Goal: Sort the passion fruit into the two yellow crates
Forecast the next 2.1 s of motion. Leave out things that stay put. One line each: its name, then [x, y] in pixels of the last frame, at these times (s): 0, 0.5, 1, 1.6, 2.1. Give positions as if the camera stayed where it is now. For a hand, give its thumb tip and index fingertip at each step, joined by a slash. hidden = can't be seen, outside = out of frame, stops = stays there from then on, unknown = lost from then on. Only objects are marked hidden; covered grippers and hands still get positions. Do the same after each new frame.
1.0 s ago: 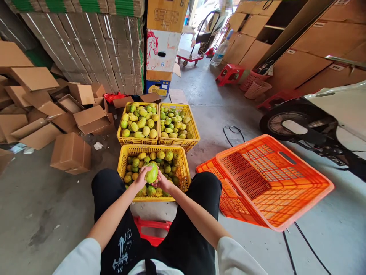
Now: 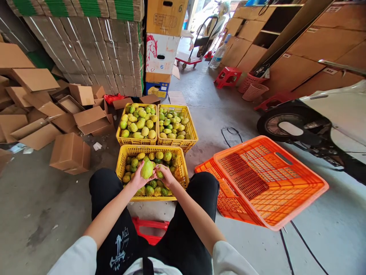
small green passion fruit: [160, 173] [161, 167] [159, 171] [159, 166] [158, 166]
left hand: [145, 160]/[152, 163] [144, 161]/[153, 160] [145, 162]/[150, 163] [142, 159]/[151, 158] [141, 157]/[148, 156]
right hand: [156, 167]/[157, 167] [159, 162]/[158, 162] [158, 164]/[156, 164] [158, 164]/[157, 161] [162, 163]/[160, 159]

